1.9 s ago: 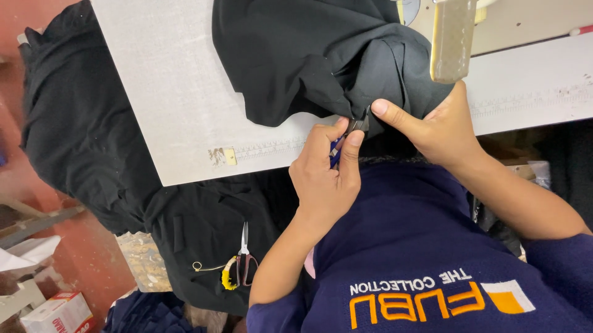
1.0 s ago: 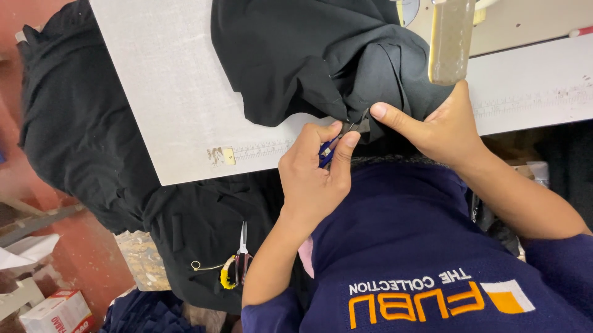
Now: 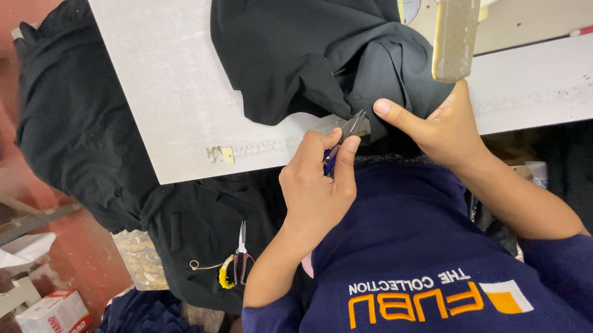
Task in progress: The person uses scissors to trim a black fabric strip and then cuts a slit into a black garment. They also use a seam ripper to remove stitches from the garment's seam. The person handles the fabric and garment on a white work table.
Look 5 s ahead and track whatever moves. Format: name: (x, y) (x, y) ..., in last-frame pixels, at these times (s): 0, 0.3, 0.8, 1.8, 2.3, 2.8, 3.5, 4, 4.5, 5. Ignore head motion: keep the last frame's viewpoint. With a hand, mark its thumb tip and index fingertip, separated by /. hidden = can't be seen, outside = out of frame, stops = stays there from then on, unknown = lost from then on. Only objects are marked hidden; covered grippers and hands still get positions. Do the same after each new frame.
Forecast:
blue thread snips: (340, 143) (342, 144) (344, 143) (344, 143) (344, 144) (343, 142) (339, 140) (313, 140) (306, 120) (313, 135)
left hand: (354, 138)/(339, 138) (359, 139)/(343, 139) (358, 138)/(344, 141) (357, 139)/(344, 139) (358, 139)/(344, 138) (351, 137)/(346, 138) (346, 135)/(343, 138) (339, 137)/(315, 116) (317, 108)/(314, 92) (332, 128)/(304, 112)
right hand: (389, 100)/(398, 69) (387, 100)/(397, 70) (386, 99)/(394, 69) (383, 101)/(389, 69) (381, 101)/(383, 80) (380, 102)/(382, 83) (376, 100)/(379, 81) (371, 89)/(378, 57) (361, 91)/(366, 55) (364, 80)/(369, 52)

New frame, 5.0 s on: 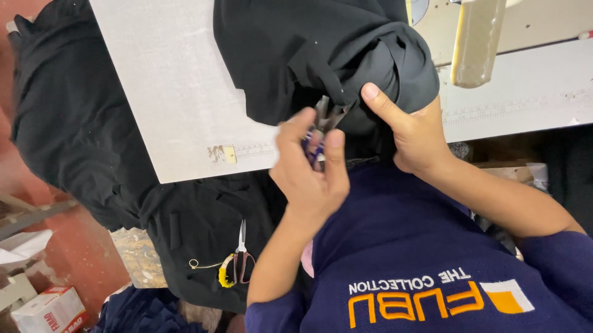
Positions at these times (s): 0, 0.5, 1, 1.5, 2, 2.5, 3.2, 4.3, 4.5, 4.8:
blue thread snips: (319, 137) (340, 140) (335, 140) (333, 140) (333, 140) (334, 139) (337, 146) (330, 144) (328, 144) (324, 144)
left hand: (338, 130)/(310, 114) (352, 138)/(333, 124) (348, 134)/(338, 125) (342, 134)/(342, 126) (343, 134)/(339, 125) (340, 134)/(341, 130) (349, 138)/(340, 134) (342, 136)/(335, 130) (342, 133)/(336, 125) (338, 132)/(333, 120)
right hand: (371, 81)/(376, 53) (366, 91)/(371, 69) (366, 90)/(366, 68) (366, 92)/(366, 70) (367, 91)/(368, 67) (371, 92)/(372, 66) (376, 93)/(377, 69) (376, 93)/(376, 72) (374, 92)/(373, 70) (370, 92)/(372, 66)

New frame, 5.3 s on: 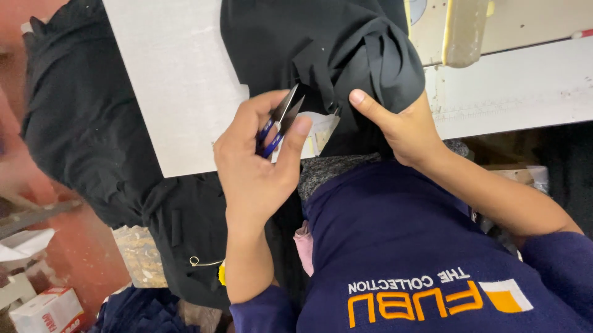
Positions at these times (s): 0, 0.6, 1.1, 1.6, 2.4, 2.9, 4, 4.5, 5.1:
black garment: (324, 57) (327, 52) (184, 58) (225, 100) (250, 74) (285, 74) (279, 83) (251, 39) (255, 28)
blue thread snips: (280, 123) (321, 52) (341, 98) (507, 58) (504, 45) stops
red and white seam ripper: hidden outside outside outside outside outside outside outside (536, 90)
left hand: (306, 119)/(288, 104) (320, 59)/(326, 33) (340, 108)/(323, 57) (217, 82)/(241, 54) (223, 83)/(230, 33) (144, 53)/outside (254, 97)/(266, 71) (501, 73)/(544, 72) (497, 115)/(543, 90)
right hand: (355, 93)/(367, 54) (353, 98)/(353, 71) (355, 97)/(349, 98) (511, 23)/(527, 40) (345, 80)/(372, 32) (342, 138)/(346, 146) (307, 114)/(308, 114) (297, 92)/(290, 88) (297, 75)/(293, 70)

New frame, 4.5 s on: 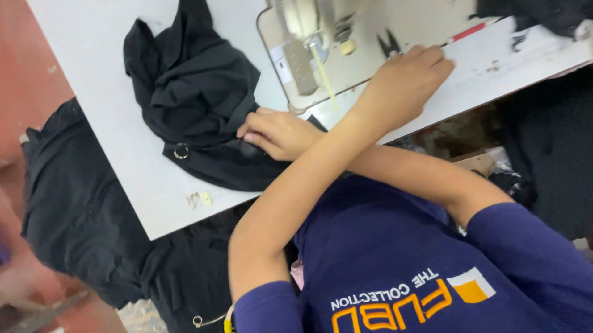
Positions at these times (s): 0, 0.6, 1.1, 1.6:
black garment: (199, 106) (200, 98) (220, 127) (216, 131)
red and white seam ripper: (467, 32) (419, 91) (221, 189) (218, 171)
left hand: (410, 82)/(438, 74) (404, 116)/(427, 89) (230, 176)/(229, 169) (207, 157)/(208, 146)
right hand: (248, 137)/(242, 136) (244, 124)/(241, 121) (257, 112)/(255, 111) (262, 141)/(263, 129)

